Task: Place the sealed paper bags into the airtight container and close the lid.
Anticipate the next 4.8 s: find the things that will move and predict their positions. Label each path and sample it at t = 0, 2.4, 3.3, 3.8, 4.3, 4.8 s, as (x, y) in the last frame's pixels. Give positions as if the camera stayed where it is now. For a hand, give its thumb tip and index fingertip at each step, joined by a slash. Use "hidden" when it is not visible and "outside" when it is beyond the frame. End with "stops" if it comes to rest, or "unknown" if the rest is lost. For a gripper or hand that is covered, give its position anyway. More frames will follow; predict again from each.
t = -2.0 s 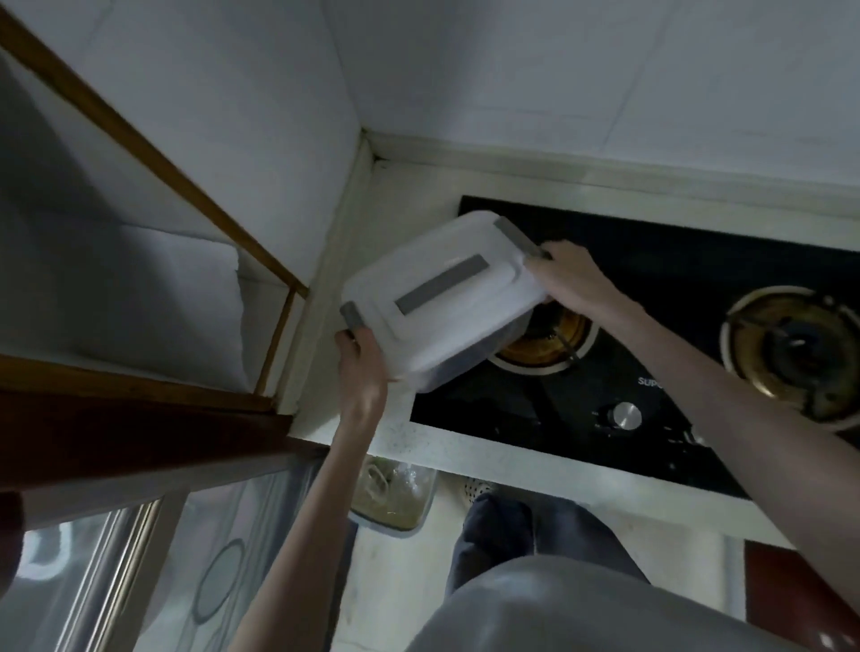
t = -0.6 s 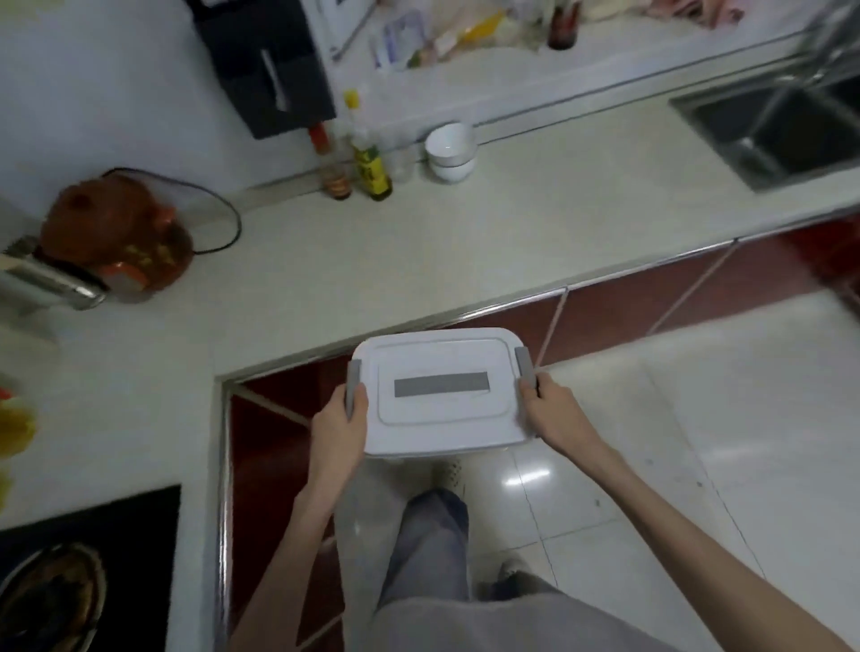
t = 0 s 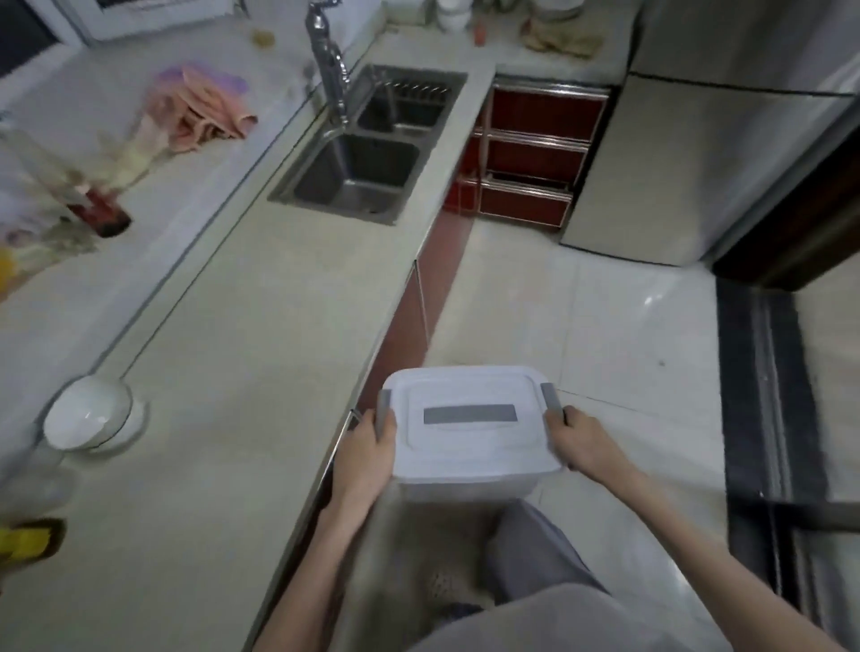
clear plastic container with gray latches: (470, 450) (510, 17) (476, 34) stops
white lid with gray handle: (469, 415) (511, 2) (476, 22) (475, 20) (477, 9) outside
left hand: (388, 409)/(387, 421) outside/(478, 9) (438, 15)/(435, 20) (441, 12)/(440, 17) (445, 0)/(441, 6) outside
right hand: (549, 410)/(554, 432) outside (516, 22)/(517, 17) (510, 15)/(518, 6) (511, 1)/outside outside

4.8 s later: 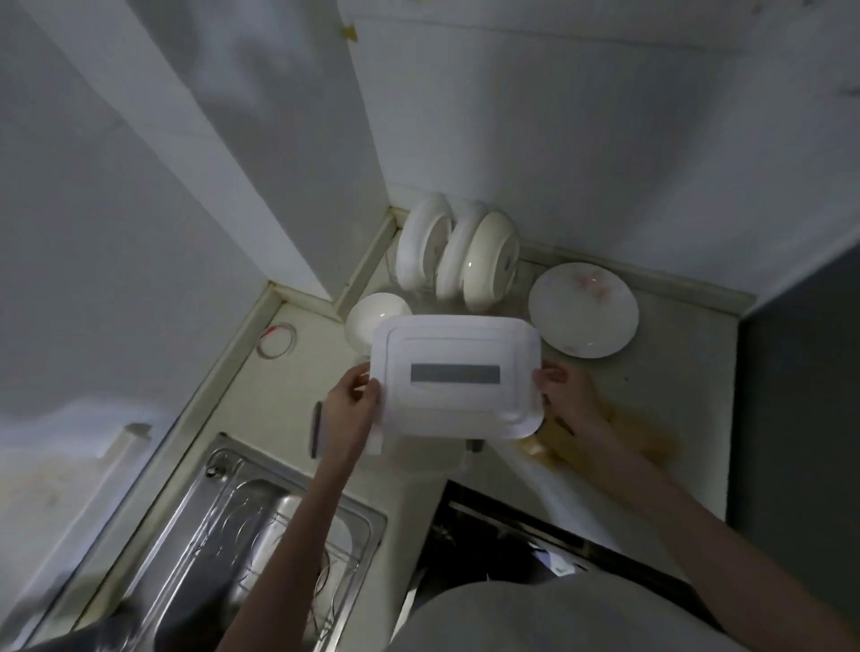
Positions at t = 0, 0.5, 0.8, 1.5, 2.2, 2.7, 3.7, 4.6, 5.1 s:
white lid with gray handle: (456, 374) (603, 369) (652, 394) (698, 383) (693, 375) stops
brown paper bag with window: (577, 430) (577, 430) (577, 430) (577, 430) (577, 430) (579, 425) (569, 414) (371, 424) (386, 437)
brown paper bag with window: (642, 450) (642, 450) (642, 450) (642, 450) (642, 450) (634, 455) (628, 445) (421, 412) (422, 433)
left hand: (374, 382)/(374, 366) (528, 353)/(528, 337) (591, 359)/(585, 338) (663, 331)/(683, 307) (686, 327)/(700, 310) (577, 415)/(578, 392) (580, 425)/(562, 385) (370, 421)/(352, 411) (373, 430)/(360, 415)
right hand: (536, 373)/(532, 364) (697, 398)/(695, 388) (723, 448)/(709, 446) (703, 457)/(699, 453) (698, 445)/(692, 448) (634, 460)/(664, 465) (604, 446)/(636, 440) (426, 419)/(440, 397) (428, 436)/(461, 404)

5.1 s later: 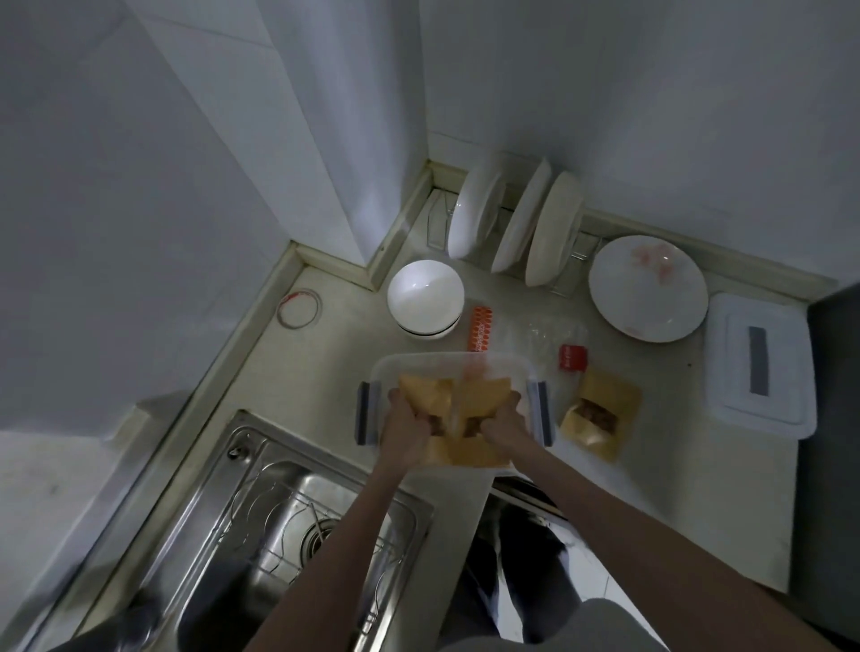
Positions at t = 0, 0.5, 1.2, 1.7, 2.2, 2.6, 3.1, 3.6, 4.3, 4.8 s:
white lid with gray handle: (759, 362) (759, 362) (759, 362) (759, 362) (759, 362) (759, 362) (759, 362) (759, 362) (754, 357) (799, 350)
brown paper bag with window: (481, 421) (483, 425) (498, 424) stops
brown paper bag with window: (599, 415) (599, 415) (598, 409) (629, 387) (473, 405) (452, 423) stops
left hand: (422, 415)/(404, 398) (406, 412)/(416, 381) (419, 406)/(394, 375) (423, 405)/(399, 379) (413, 410)/(391, 376) (415, 416)/(392, 381) (434, 421)/(414, 381) (565, 404)/(570, 374) (563, 423)/(581, 395) (581, 404)/(595, 379)
right hand: (484, 423)/(517, 388) (516, 396)/(493, 381) (583, 407)/(645, 411) (623, 381)/(662, 383) (499, 411)/(498, 387) (450, 424)/(484, 396) (603, 404)/(593, 386) (795, 438)/(797, 446) (770, 409)/(803, 437) (844, 399)/outside

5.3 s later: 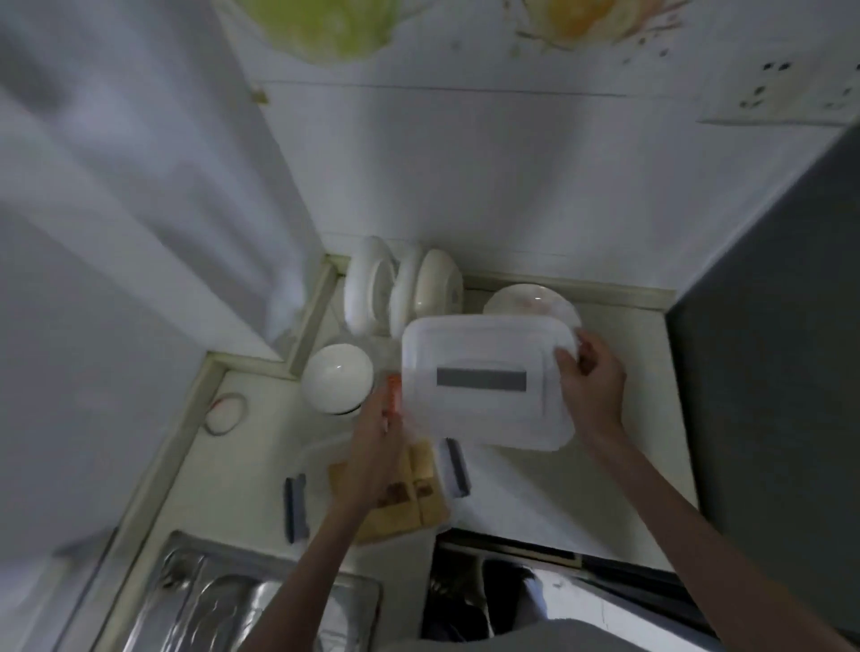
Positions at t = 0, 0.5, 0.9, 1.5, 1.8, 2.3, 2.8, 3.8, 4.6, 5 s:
clear plastic container with gray latches: (376, 487) (376, 487) (376, 487) (376, 487) (376, 487) (376, 487) (376, 487) (377, 493) (379, 503) (380, 509)
white lid with gray handle: (484, 380) (365, 481) (372, 472) (374, 479) (372, 478) (379, 480) (374, 479) (376, 484) (376, 485) (376, 497)
left hand: (397, 403)/(401, 378) (293, 505)/(289, 478) (306, 498)/(294, 480) (304, 506)/(291, 498) (304, 504)/(290, 509) (309, 502)/(296, 506) (305, 510)/(287, 503) (309, 514)/(296, 510) (305, 513)/(303, 518) (313, 535)/(309, 555)
right hand: (557, 352)/(563, 333) (427, 454)/(430, 438) (430, 443)/(434, 415) (430, 454)/(439, 444) (427, 452)/(439, 444) (445, 448)/(457, 449) (437, 450)/(441, 439) (439, 471)/(459, 461) (439, 471)/(455, 466) (439, 470)/(451, 459)

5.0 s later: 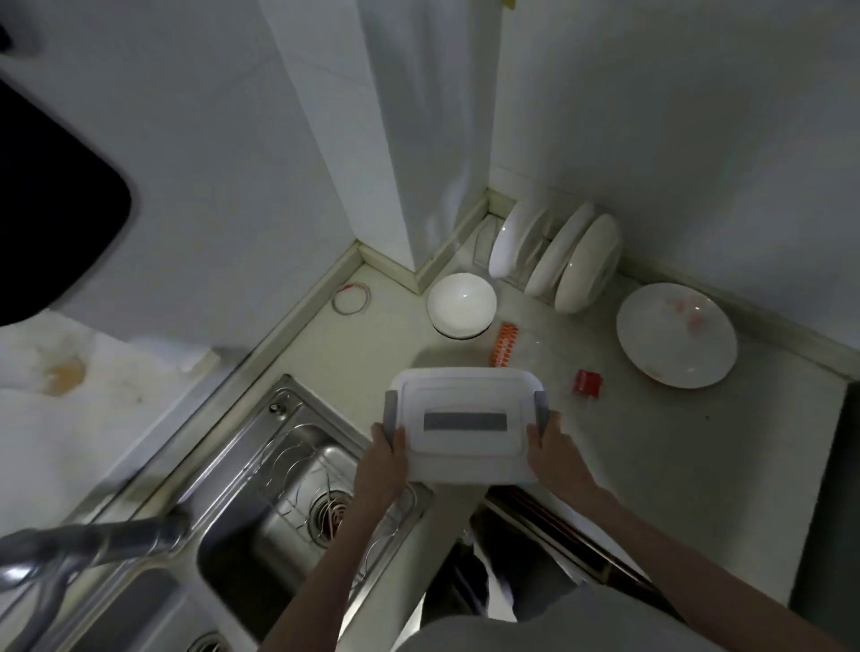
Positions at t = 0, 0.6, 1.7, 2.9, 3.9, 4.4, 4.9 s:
clear plastic container with gray latches: (465, 433) (417, 466) outside hidden hidden hidden hidden
white lid with gray handle: (465, 421) (412, 455) outside hidden hidden hidden hidden
left hand: (404, 425)/(394, 439) (350, 521)/(350, 538) unknown
right hand: (532, 425)/(544, 421) (478, 406)/(483, 404) outside unknown

